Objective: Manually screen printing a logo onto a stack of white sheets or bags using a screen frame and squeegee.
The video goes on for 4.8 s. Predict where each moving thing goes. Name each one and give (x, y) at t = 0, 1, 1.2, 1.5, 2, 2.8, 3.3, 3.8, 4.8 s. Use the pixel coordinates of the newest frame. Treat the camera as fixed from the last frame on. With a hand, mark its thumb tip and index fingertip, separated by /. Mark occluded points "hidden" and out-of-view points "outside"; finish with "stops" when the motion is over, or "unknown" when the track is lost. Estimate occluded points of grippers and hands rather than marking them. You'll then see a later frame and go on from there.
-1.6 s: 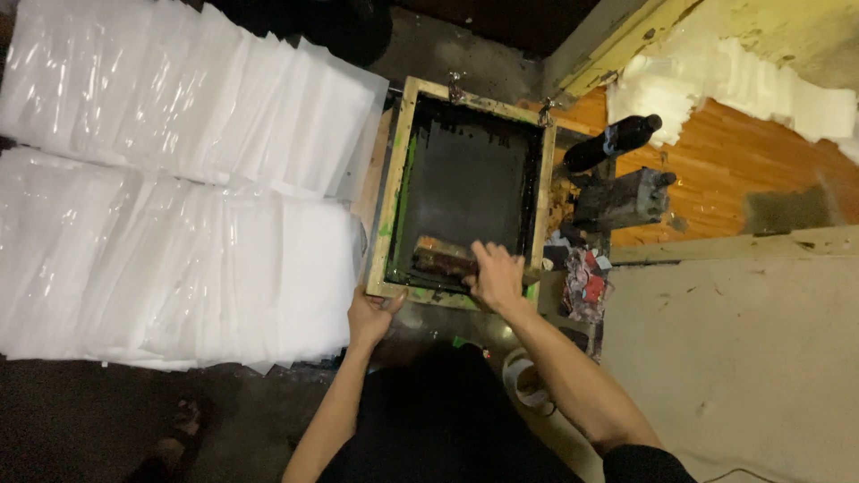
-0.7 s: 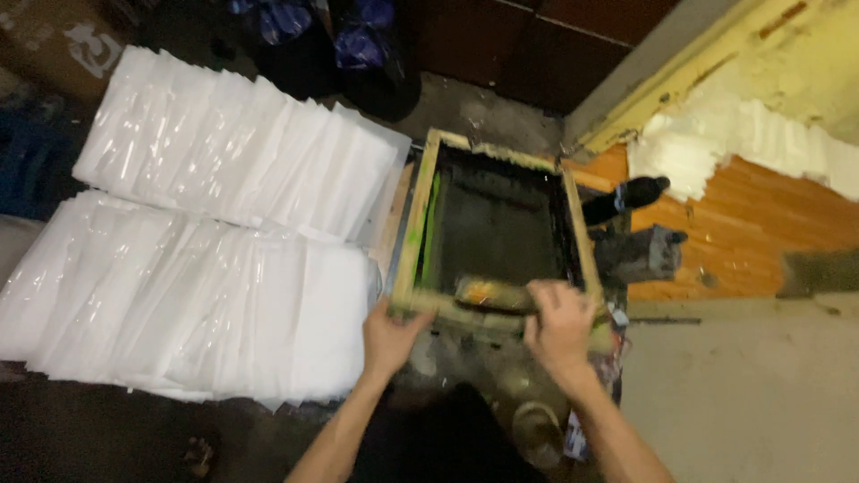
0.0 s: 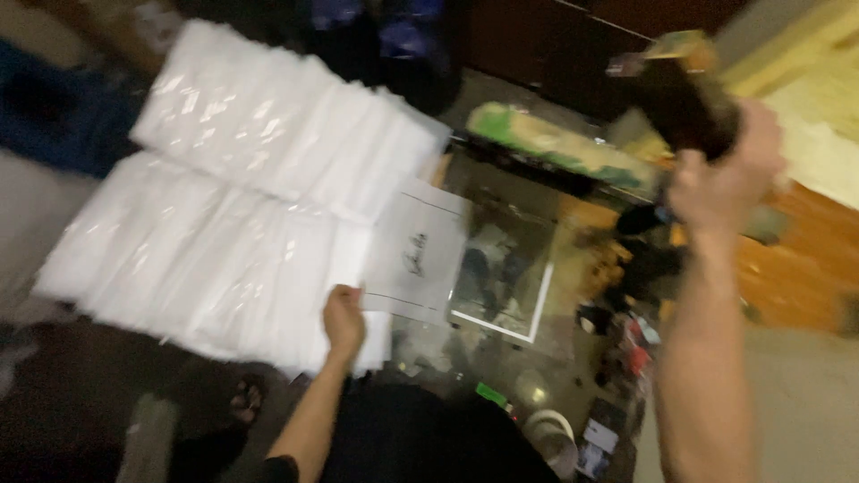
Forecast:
wooden screen printing frame: (604, 168) (611, 172) (608, 166) (601, 167) (582, 184) (506, 248) (505, 249) (501, 243) (591, 190)
wooden squeegee: (691, 114) (689, 117) (678, 121) (671, 119) (655, 163) (521, 224) (504, 293) (513, 246) (670, 155)
white plastic bag: (416, 252) (249, 218) hidden hidden hidden hidden hidden hidden hidden
white plastic bag: hidden (485, 260) (509, 250) (510, 253) (518, 258) hidden hidden hidden (505, 266)
left hand: (356, 290)/(355, 298) (506, 309)/(503, 277) (527, 300)/(527, 268) (521, 307)/(527, 275) (522, 284)/(515, 252) (407, 303)/(438, 324) (405, 306)/(423, 326) (407, 304)/(414, 324) (454, 271)/(445, 277)
right hand: (692, 151)/(721, 112) (683, 155)/(722, 108) (678, 166)/(705, 122) (678, 159)/(704, 122) (651, 203)/(673, 167) (528, 237)/(519, 215) (503, 312)/(509, 278) (517, 256)/(515, 236) (673, 192)/(696, 148)

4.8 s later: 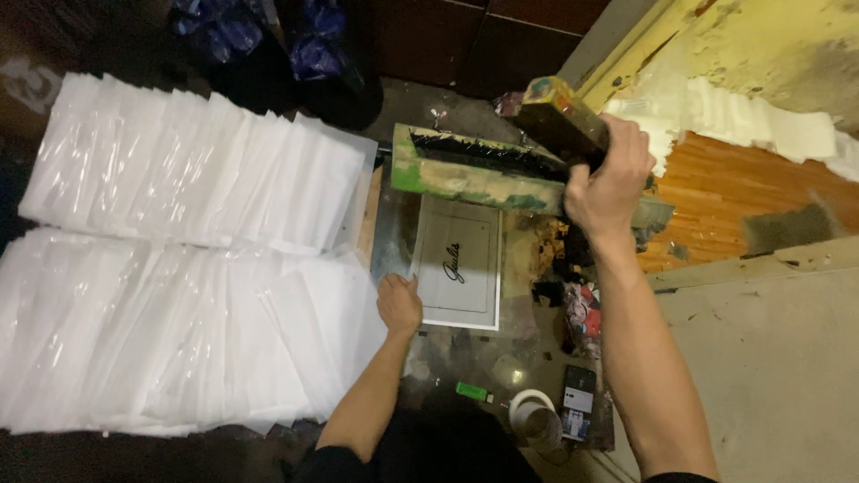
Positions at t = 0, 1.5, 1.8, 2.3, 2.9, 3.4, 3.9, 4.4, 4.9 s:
wooden screen printing frame: (517, 174) (526, 154) (520, 149) (518, 153) (456, 242) (454, 238) (455, 237) (467, 228) (513, 170)
wooden squeegee: (577, 130) (574, 95) (568, 88) (561, 96) (468, 190) (460, 299) (459, 237) (480, 286) (574, 127)
white plastic bag: (456, 262) (198, 322) hidden hidden hidden hidden hidden hidden hidden
white plastic bag: hidden (437, 282) (455, 257) (456, 256) hidden hidden hidden hidden (457, 260)
left hand: (411, 276)/(404, 284) (462, 310)/(462, 284) (485, 288)/(482, 259) (490, 283)/(487, 254) (379, 320)/(400, 338) (383, 322)/(405, 336) (386, 327)/(396, 332) (407, 316)/(421, 338) (407, 283)/(403, 286)
right hand: (587, 164)/(597, 120) (583, 124)/(604, 84) (578, 127)/(598, 88) (577, 131)/(596, 90) (468, 210)/(467, 185) (461, 311)/(459, 282) (465, 252)/(458, 226) (485, 296)/(484, 271) (584, 166)/(594, 117)

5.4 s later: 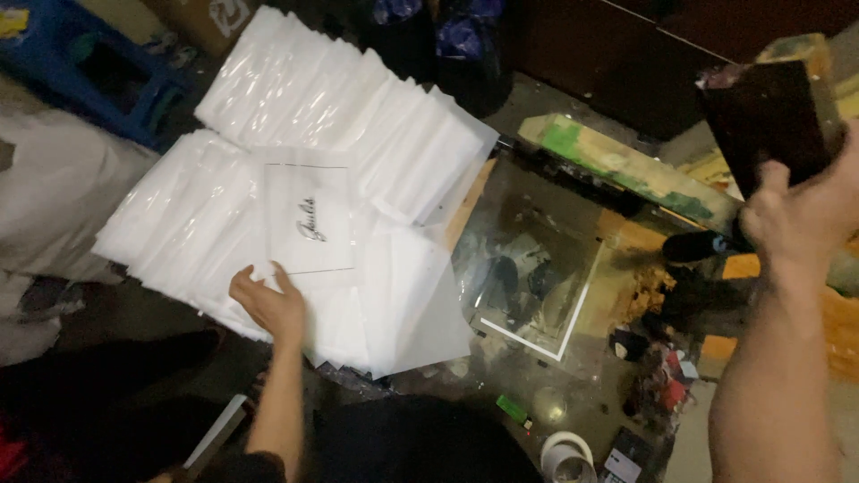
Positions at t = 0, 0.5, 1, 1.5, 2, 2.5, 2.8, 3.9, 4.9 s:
wooden screen printing frame: (638, 181) (682, 193) (671, 193) (656, 200) (542, 262) (549, 259) (547, 256) (645, 211) (639, 173)
wooden squeegee: (778, 121) (777, 125) (763, 139) (743, 156) (588, 207) (535, 318) (525, 327) (725, 194) (758, 116)
white plastic bag: (309, 219) (339, 236) (339, 236) (339, 236) hidden hidden hidden hidden hidden
white plastic bag: (416, 302) (482, 319) (541, 275) (541, 279) hidden hidden hidden (541, 277) (302, 202)
left hand: (291, 269)/(269, 267) (486, 349)/(500, 328) (548, 312)/(558, 289) (553, 297)/(551, 278) (461, 342)/(455, 333) (466, 336)/(460, 328) (457, 327)/(449, 332) (487, 271)/(481, 268) (256, 250)/(252, 263)
right hand: (778, 164)/(817, 127) (769, 160)/(816, 127) (759, 180)/(804, 143) (739, 203)/(785, 162) (579, 218)/(589, 199) (536, 324)/(541, 291) (523, 351)/(528, 320) (724, 236)/(752, 189) (762, 186)/(764, 167)

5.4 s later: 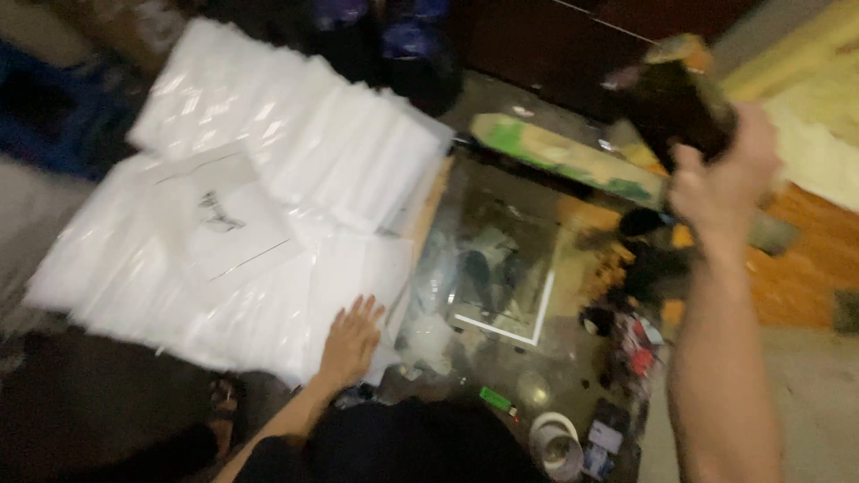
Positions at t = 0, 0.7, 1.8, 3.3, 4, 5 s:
wooden screen printing frame: (611, 172) (615, 171) (511, 246) (594, 191) (608, 181) (609, 182)
wooden squeegee: (685, 114) (677, 114) (504, 304) (681, 156) (685, 137) (684, 123)
white plastic bag: (360, 298) (507, 266) hidden (504, 268) (518, 265) (291, 257)
left hand: (375, 334)/(383, 308) (532, 300)/(532, 271) (438, 331)/(440, 321) unknown
right hand: (683, 147)/(718, 114) (682, 155)/(712, 115) (505, 313)/(509, 281) (681, 202)/(708, 155) (683, 184)/(711, 135) (691, 158)/(715, 129)

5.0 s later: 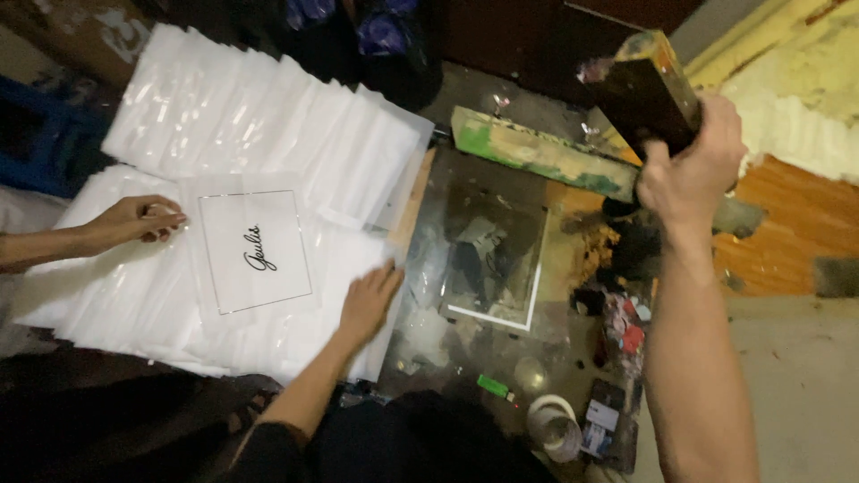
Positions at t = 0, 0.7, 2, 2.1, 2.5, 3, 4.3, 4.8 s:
wooden screen printing frame: (584, 164) (592, 157) (579, 147) (578, 146) (578, 148) (532, 199) (492, 231) (491, 240)
wooden squeegee: (654, 101) (681, 77) (676, 65) (674, 65) (671, 71) (594, 207) (498, 213) (511, 137)
white plastic bag: (352, 302) (468, 265) (487, 248) (488, 248) (490, 249) (491, 298) hidden hidden
left hand: (379, 305)/(401, 273) (441, 323)/(478, 310) (529, 298)/(527, 263) (529, 301)/(526, 265) (527, 303)/(527, 268) (466, 294)/(453, 269) (415, 329)/(388, 298) (419, 327)/(396, 316)
right hand: (661, 135)/(683, 105) (658, 120)/(690, 82) (638, 126)/(667, 87) (638, 125)/(667, 87) (637, 127)/(666, 90) (583, 250)/(590, 227) (506, 247)/(500, 222) (509, 174)/(519, 129)

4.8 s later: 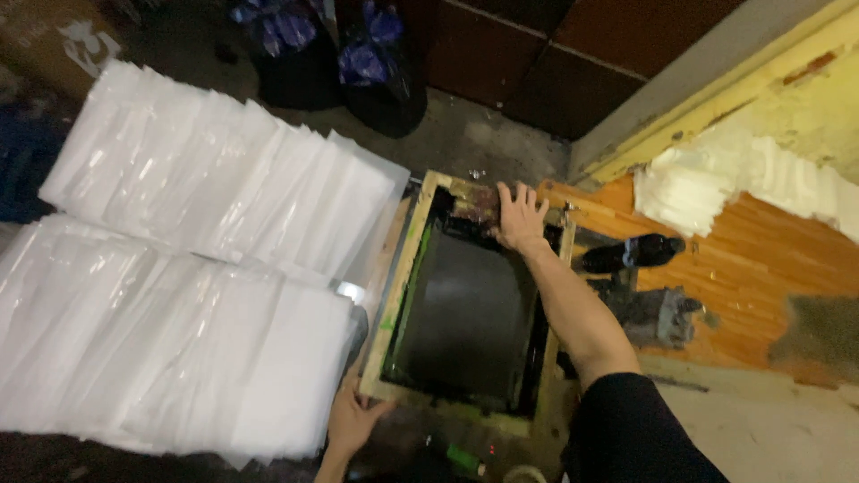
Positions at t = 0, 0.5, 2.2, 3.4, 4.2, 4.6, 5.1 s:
wooden screen printing frame: (472, 302) (477, 291) (484, 316) (548, 237) (557, 250) (533, 255) (538, 251)
wooden squeegee: (494, 212) (512, 202) stops
white plastic bag: hidden hidden hidden (240, 305) (173, 293) hidden hidden
white plastic bag: hidden hidden hidden hidden (395, 359) (465, 314) (465, 313)
left hand: (394, 397)/(370, 384) (398, 397)/(376, 373) (411, 391)/(380, 361) (159, 369)/(164, 373) (419, 407)/(425, 371) (491, 354)/(497, 317) (494, 353)/(496, 317)
right hand: (492, 230)/(504, 186) (574, 469)/(632, 472) (580, 420)/(621, 415) (678, 229)/(673, 230) (662, 234)/(655, 235) (629, 258)/(630, 260) (641, 251)/(637, 257)

